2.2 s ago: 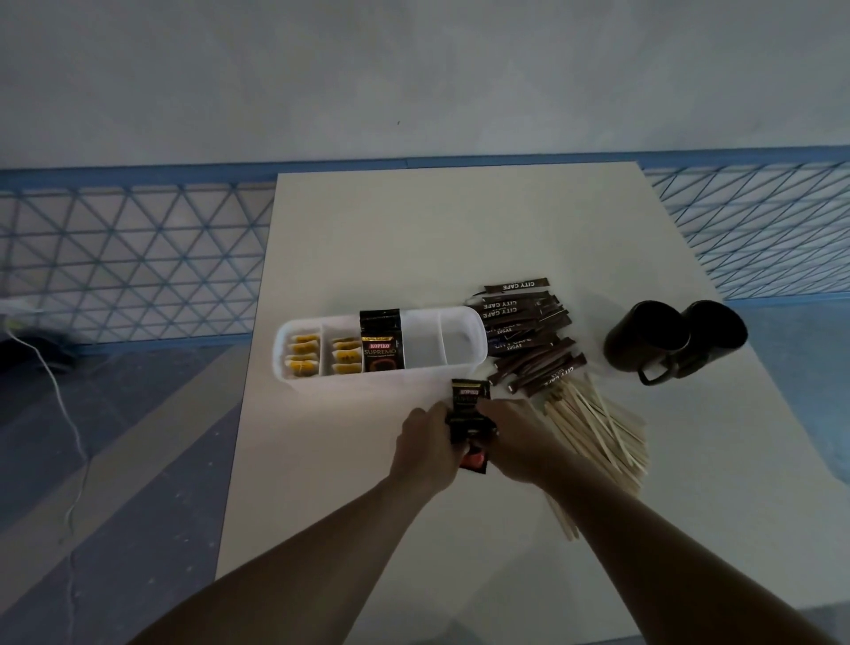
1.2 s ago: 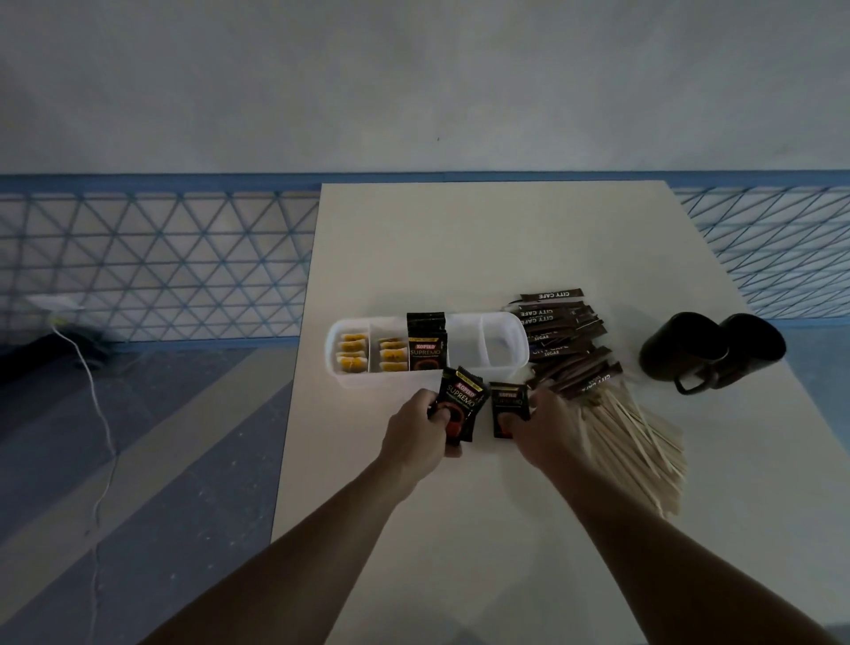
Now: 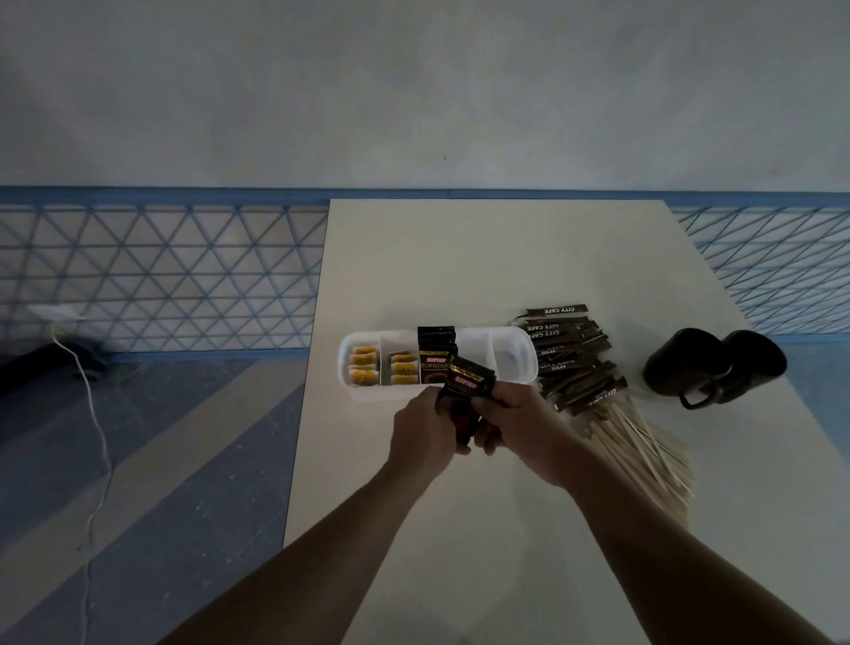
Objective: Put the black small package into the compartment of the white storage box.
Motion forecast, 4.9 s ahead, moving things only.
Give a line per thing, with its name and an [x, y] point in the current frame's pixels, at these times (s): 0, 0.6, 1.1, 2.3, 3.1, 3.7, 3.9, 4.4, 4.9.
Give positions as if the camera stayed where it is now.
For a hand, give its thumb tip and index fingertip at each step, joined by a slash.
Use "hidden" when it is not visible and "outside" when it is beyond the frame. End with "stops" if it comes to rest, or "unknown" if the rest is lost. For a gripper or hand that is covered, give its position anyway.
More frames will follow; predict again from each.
bunch of small black packets: [465, 392] [449, 359] [437, 353] [435, 364] stops
left hand: [446, 397]/[460, 399] [440, 381]/[450, 369] [420, 388]/[385, 324] stops
right hand: [478, 405]/[469, 413] [459, 376]/[457, 372] [455, 360]/[452, 356] [444, 347]/[435, 339] [441, 355]/[432, 347] [455, 363]/[443, 355] [447, 365]/[438, 341] [437, 372]/[433, 319] [438, 369]/[432, 326]

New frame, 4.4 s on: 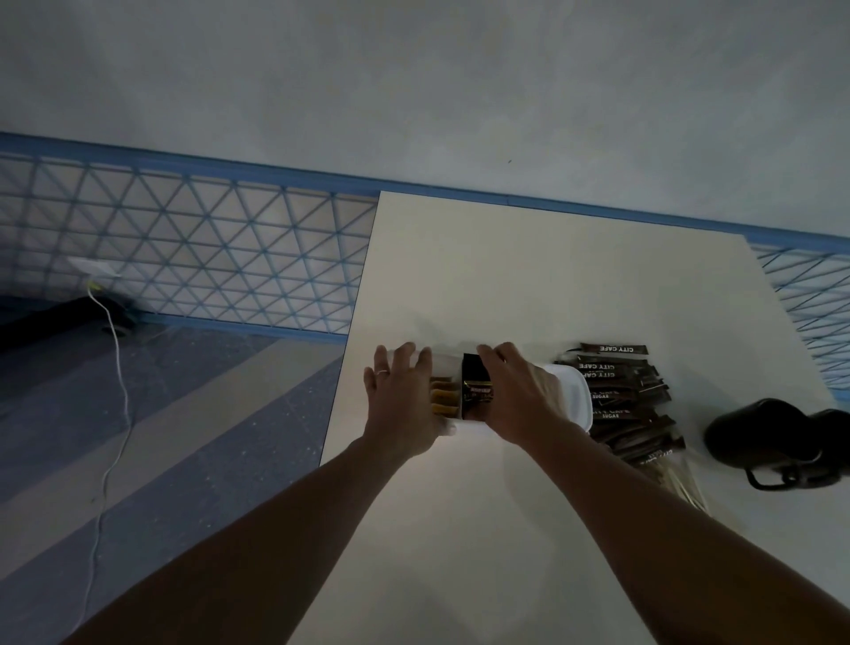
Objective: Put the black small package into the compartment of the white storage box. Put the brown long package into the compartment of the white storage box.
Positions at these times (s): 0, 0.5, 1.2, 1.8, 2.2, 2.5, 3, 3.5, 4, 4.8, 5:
bunch of long brown sachets: hidden hidden hidden hidden hidden hidden hidden [626, 389] [626, 386] [630, 375] [632, 358]
bunch of long brown sachets: hidden hidden hidden hidden hidden hidden hidden [627, 435] [622, 433] [621, 430] [619, 417]
left hand: [457, 423]/[425, 344] [457, 422]/[425, 345] [459, 415]/[424, 342] [523, 412]/[525, 408] [605, 420]/[611, 419] [638, 417]/[634, 388] [632, 405]/[628, 389] [613, 390]/[613, 381] [613, 382]/[607, 371] [612, 382]/[609, 375] [630, 370]/[620, 361]
right hand: [479, 406]/[482, 346] [480, 403]/[479, 354] [491, 396]/[514, 335] [598, 469]/[601, 479] [692, 489]/[674, 491] [700, 463]/[687, 463] [659, 447]/[637, 424] [648, 436]/[631, 408] [647, 431]/[628, 402] [646, 424]/[621, 407] [642, 430]/[627, 411]

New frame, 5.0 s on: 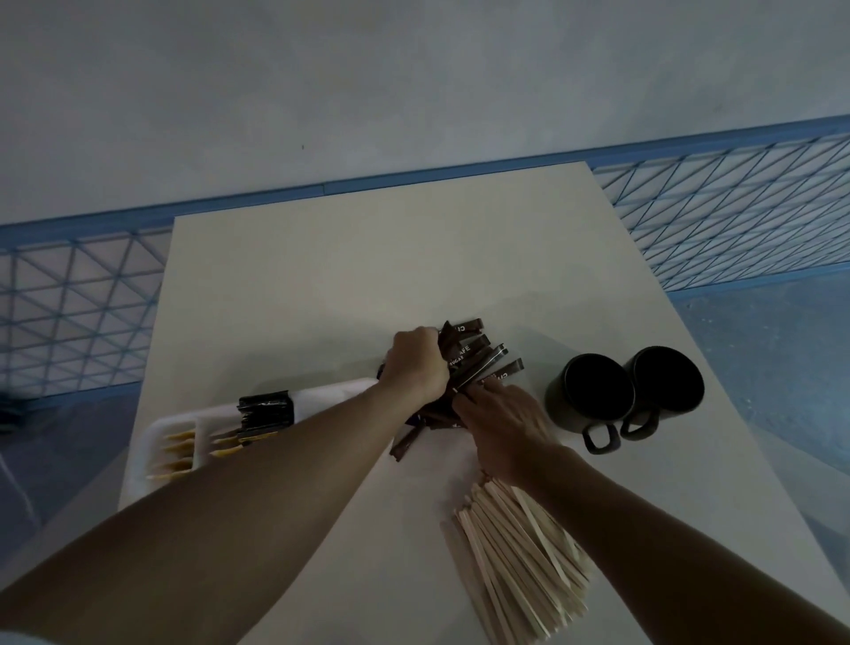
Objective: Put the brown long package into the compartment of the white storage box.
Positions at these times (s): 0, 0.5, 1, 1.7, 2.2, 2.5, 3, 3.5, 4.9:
bunch of long brown sachets: [444, 346] [422, 320] [352, 360] [199, 428] [226, 428] [205, 452] [162, 466] [194, 464] [248, 454]
bunch of long brown sachets: [444, 414] [444, 398] [429, 394] [424, 402] [384, 341] [341, 357] [318, 385] [307, 405] hidden
left hand: [441, 360]/[435, 351] [429, 319]/[428, 326] [381, 336]/[390, 341] [282, 373]/[293, 370] [306, 391]/[310, 384] [294, 395]/[298, 386] [263, 407]/[252, 391] [269, 449]/[275, 442] [316, 374]/[310, 365]
right hand: [468, 422]/[452, 404] [477, 422]/[461, 403] [434, 407]/[433, 405] [420, 417]/[429, 420] [384, 368]/[370, 364] [331, 386]/[316, 379] [300, 403]/[297, 392] [308, 409]/[293, 398] [407, 372]/[396, 360]

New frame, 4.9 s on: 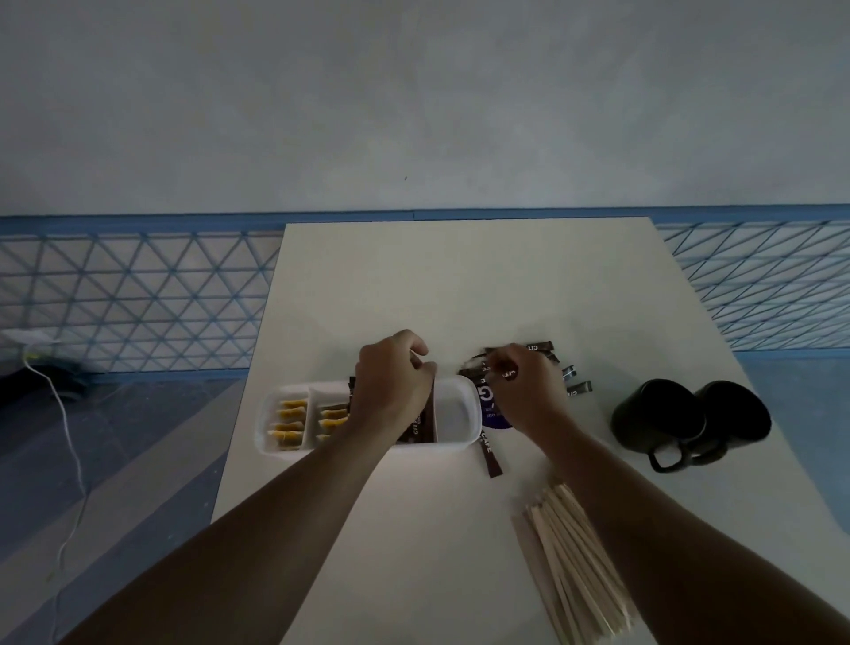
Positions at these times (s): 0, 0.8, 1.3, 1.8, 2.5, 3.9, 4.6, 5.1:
bunch of long brown sachets: hidden [524, 349] [524, 349] [535, 346] [522, 329] [512, 349] [506, 309] [471, 299]
bunch of long brown sachets: hidden hidden [532, 406] [528, 409] [531, 400] [528, 398] [523, 384] [516, 352]
left hand: [431, 360]/[426, 352] [499, 353]/[499, 349] [498, 353]/[500, 352] [526, 339]/[523, 328] [507, 333]/[509, 340] [499, 363]/[496, 352] [501, 321]/[497, 319] [472, 308]/[475, 309]
right hand: [500, 373]/[490, 362] [520, 437]/[519, 430] [561, 418]/[553, 387] [551, 417]/[545, 391] [555, 406]/[537, 397] [534, 407]/[525, 393] [534, 391]/[533, 395] [514, 362]/[512, 362]

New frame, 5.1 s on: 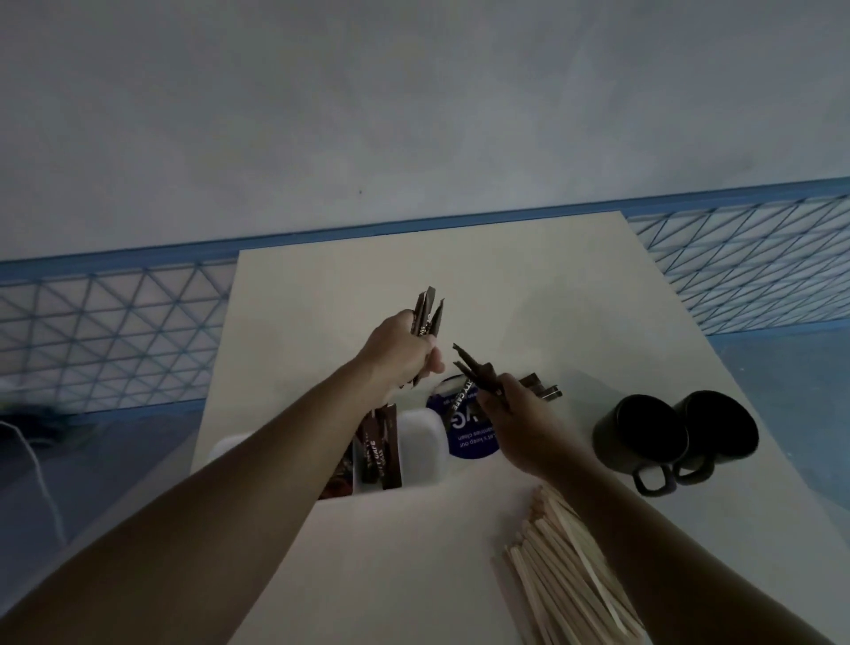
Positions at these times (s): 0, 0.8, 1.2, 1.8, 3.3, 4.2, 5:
bunch of long brown sachets: [426, 326] [341, 415] [338, 429] [344, 439] [359, 445] hidden hidden
bunch of long brown sachets: [481, 378] [404, 378] [387, 396] [368, 422] [378, 439] hidden hidden
bunch of long brown sachets: [461, 396] [461, 396] [461, 396] [461, 396] [461, 396] [461, 396] [507, 378]
bunch of long brown sachets: [538, 390] [538, 390] [538, 390] [538, 390] [538, 390] [513, 400] [522, 405]
left hand: [427, 337]/[431, 336] [367, 417]/[364, 414] [360, 430]/[362, 426] [340, 429]/[351, 409] [359, 424]/[363, 419] [458, 374]/[455, 368] [489, 389]/[486, 385]
right hand: [479, 391]/[478, 388] [385, 397]/[378, 395] [371, 421]/[361, 410] [374, 419]/[368, 417] [385, 441]/[369, 413] [518, 400]/[521, 415] [525, 399]/[541, 397]

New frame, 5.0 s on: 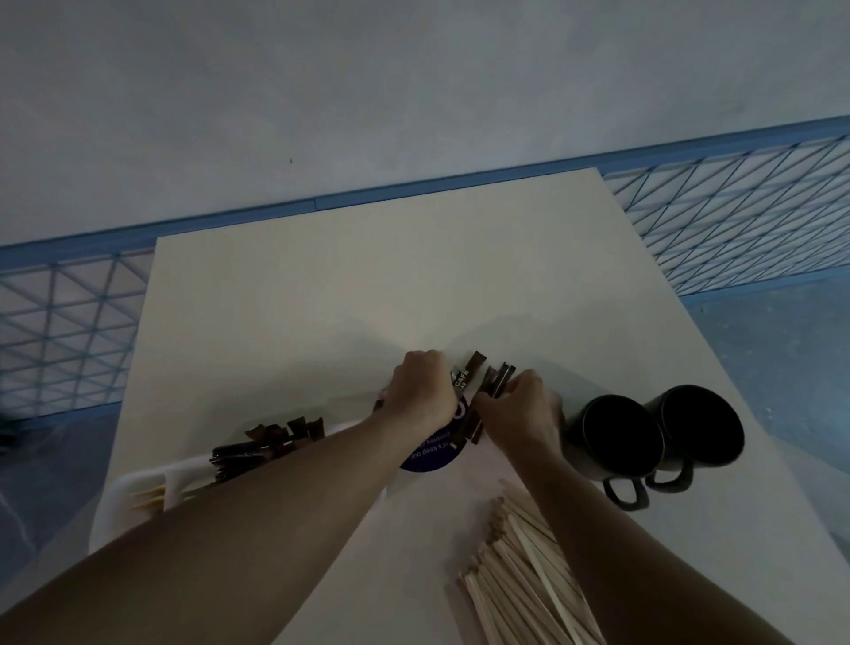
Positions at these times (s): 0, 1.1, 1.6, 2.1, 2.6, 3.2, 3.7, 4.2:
bunch of long brown sachets: [464, 376] [455, 370] [420, 352] [289, 395] [232, 461] [246, 475] [254, 472] [269, 467]
bunch of long brown sachets: [490, 395] [483, 382] [458, 366] [337, 431] [277, 481] [263, 486] [257, 486] [273, 482]
left hand: [444, 390]/[441, 386] [444, 397]/[442, 397] [422, 353]/[411, 367] [293, 386]/[287, 396] [240, 465]/[242, 471] [253, 479]/[248, 461] [259, 466]/[276, 448] [268, 469]/[282, 457]
right hand: [484, 399]/[502, 397] [488, 396]/[484, 391] [460, 376]/[447, 363] [361, 409]/[331, 399] [306, 464]/[279, 454] [295, 473]/[284, 440] [301, 463]/[285, 443] [306, 474]/[295, 456]

